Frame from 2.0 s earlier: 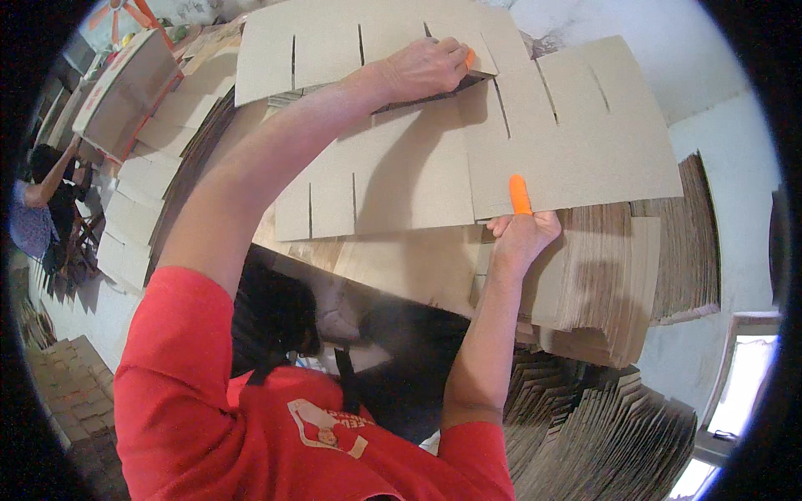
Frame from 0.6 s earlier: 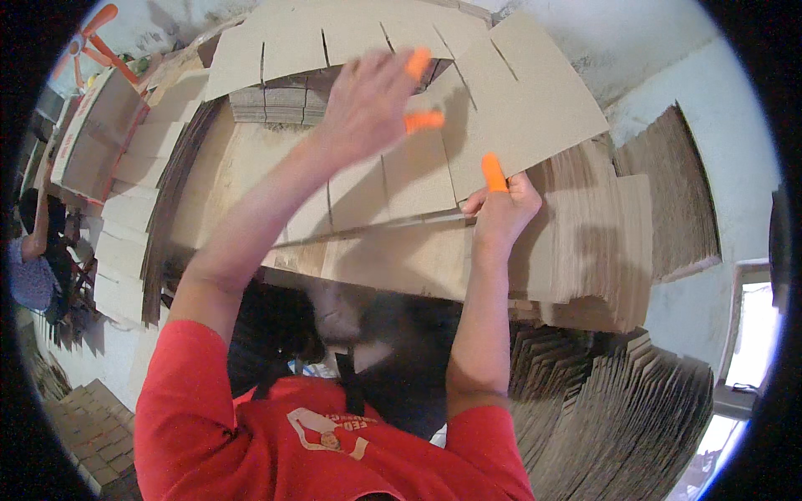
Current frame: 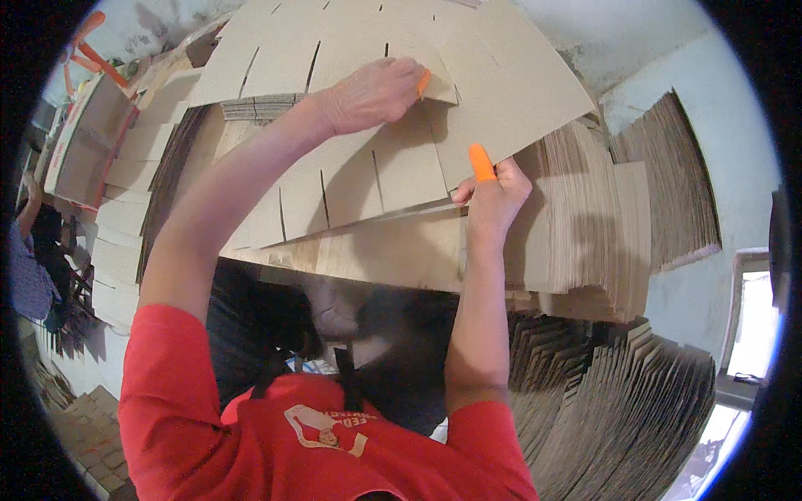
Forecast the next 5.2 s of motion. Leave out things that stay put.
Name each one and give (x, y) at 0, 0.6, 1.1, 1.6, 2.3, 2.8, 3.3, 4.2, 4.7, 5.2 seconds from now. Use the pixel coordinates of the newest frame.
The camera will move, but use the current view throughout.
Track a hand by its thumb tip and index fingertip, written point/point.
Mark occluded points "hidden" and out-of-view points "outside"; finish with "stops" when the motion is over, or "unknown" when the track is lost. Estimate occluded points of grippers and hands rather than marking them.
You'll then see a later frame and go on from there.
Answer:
cardboard partition grid: (407, 150) (404, 161) (397, 161) (398, 159) (369, 206) (344, 200) (340, 171) (315, 182) (338, 181) (279, 217)
long slotted cardboard strip: (345, 50) (359, 181) (357, 170) (358, 168) hidden hidden hidden hidden hidden hidden
long slotted cardboard strip: hidden (344, 14) (327, 24) (319, 32) (331, 104) (318, 140) (304, 123) (300, 132) (323, 121) (246, 156)
short slotted cardboard sheet: hidden hidden hidden hidden hidden hidden hidden (488, 182) (511, 186) (584, 138)
left hand: (395, 101)/(419, 79) (427, 110)/(408, 54) (377, 39)/(386, 29) (390, 40)/(412, 21) (410, 159)/(428, 136) (270, 252)/(273, 177) (226, 168)/(231, 120) (163, 161)/(178, 148) (179, 112)/(190, 98) (218, 232)/(213, 187)
right hand: (473, 153)/(473, 161) (485, 178)/(479, 158) (482, 175)/(475, 158) (482, 180)/(477, 152) (456, 163)/(513, 120) (444, 100)/(444, 91) (409, 100)/(407, 86) (477, 244)/(477, 210) (545, 220)/(563, 211) (603, 180)/(632, 166)

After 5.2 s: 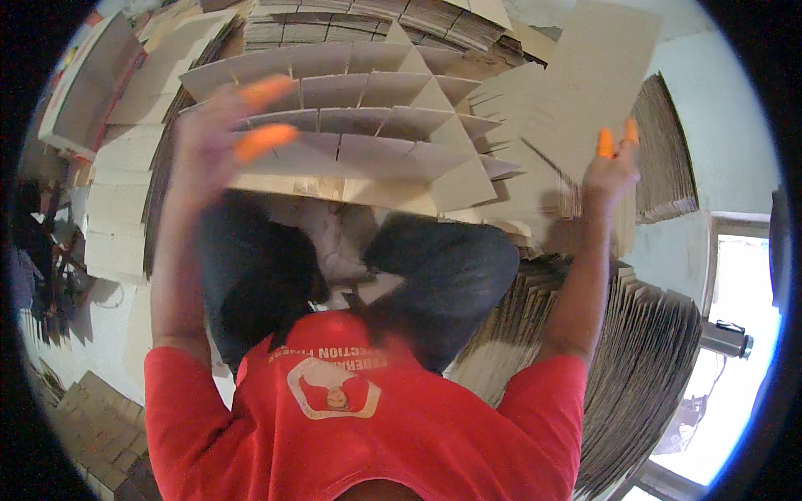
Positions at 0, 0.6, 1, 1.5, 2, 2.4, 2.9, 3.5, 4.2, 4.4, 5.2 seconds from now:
cardboard partition grid: (351, 119) (309, 127) (307, 127) (297, 124) (302, 123) (343, 112) (348, 124) (348, 124) (301, 129) (298, 123) (292, 121)
short slotted cardboard sheet: (589, 94) (483, 105) (474, 101) (449, 101) (397, 114) (388, 115) (389, 123) (389, 123) hidden hidden hidden
short slotted cardboard sheet: hidden hidden hidden hidden hidden (518, 123) (519, 133) (570, 104) (384, 87) (367, 88) (374, 77)
left hand: (279, 132)/(282, 87) (367, 166)/(370, 155) (375, 162)/(371, 154) (338, 123)/(340, 107) (317, 46)/(316, 34) (320, 51)/(334, 27) (229, 158)/(217, 125) (239, 175)/(225, 149) (307, 168)/(310, 156) (309, 165)/(313, 156) (315, 163)/(322, 151)
right hand: (603, 128)/(626, 119) (558, 117)/(570, 71) (538, 102)/(550, 57) (506, 121)/(522, 71) (458, 142)/(450, 89) (423, 151)/(403, 115) (544, 170)/(561, 154) (603, 157)/(611, 157) (472, 102)/(487, 52) (447, 100)/(461, 41) (454, 99)/(470, 44)

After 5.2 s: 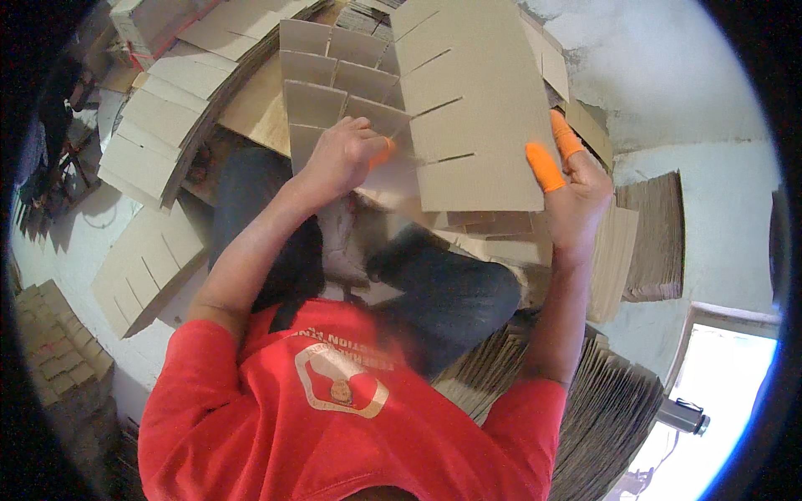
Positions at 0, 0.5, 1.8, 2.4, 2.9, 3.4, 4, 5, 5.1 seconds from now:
cardboard partition grid: (370, 113) (367, 111) (416, 126) (421, 130) (421, 130) (421, 130) (421, 130) (369, 140) (367, 139)
short slotted cardboard sheet: (474, 106) (443, 116) (411, 124) (411, 124) (411, 124) (411, 124) (411, 124) hidden hidden
short slotted cardboard sheet: hidden hidden (554, 182) (565, 191) (622, 172) (636, 181) (641, 173) (413, 86) (411, 81)
left hand: (380, 157)/(391, 149) (384, 160)/(393, 154) (390, 164)/(423, 132) (364, 147)/(381, 101) (318, 129)/(319, 96) (324, 132)/(325, 103) (327, 131)/(323, 101) (334, 140)/(333, 129) (336, 138)/(337, 126)
right hand: (526, 148)/(552, 111) (488, 156)/(506, 118) (522, 184)/(535, 167) (572, 230)/(585, 232) (638, 226)/(644, 231) (653, 238)/(653, 246) (641, 233)/(645, 235) (461, 126)/(491, 56) (460, 118)/(487, 47)

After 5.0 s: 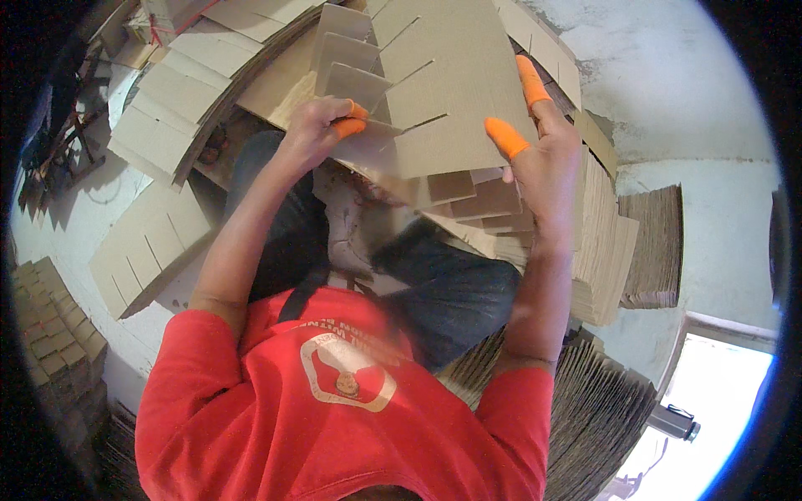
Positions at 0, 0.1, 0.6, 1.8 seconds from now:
cardboard partition grid: (388, 132) (386, 131) (397, 130) (408, 127)
short slotted cardboard sheet: (451, 81) (449, 77) (427, 91) hidden
left hand: (359, 128)/(359, 117) (361, 126)/(362, 114) (365, 124)/(367, 114) (379, 105)/(432, 70)
right hand: (490, 124)/(522, 62) (490, 116)/(520, 54) (465, 123)/(478, 67) (432, 151)/(441, 141)

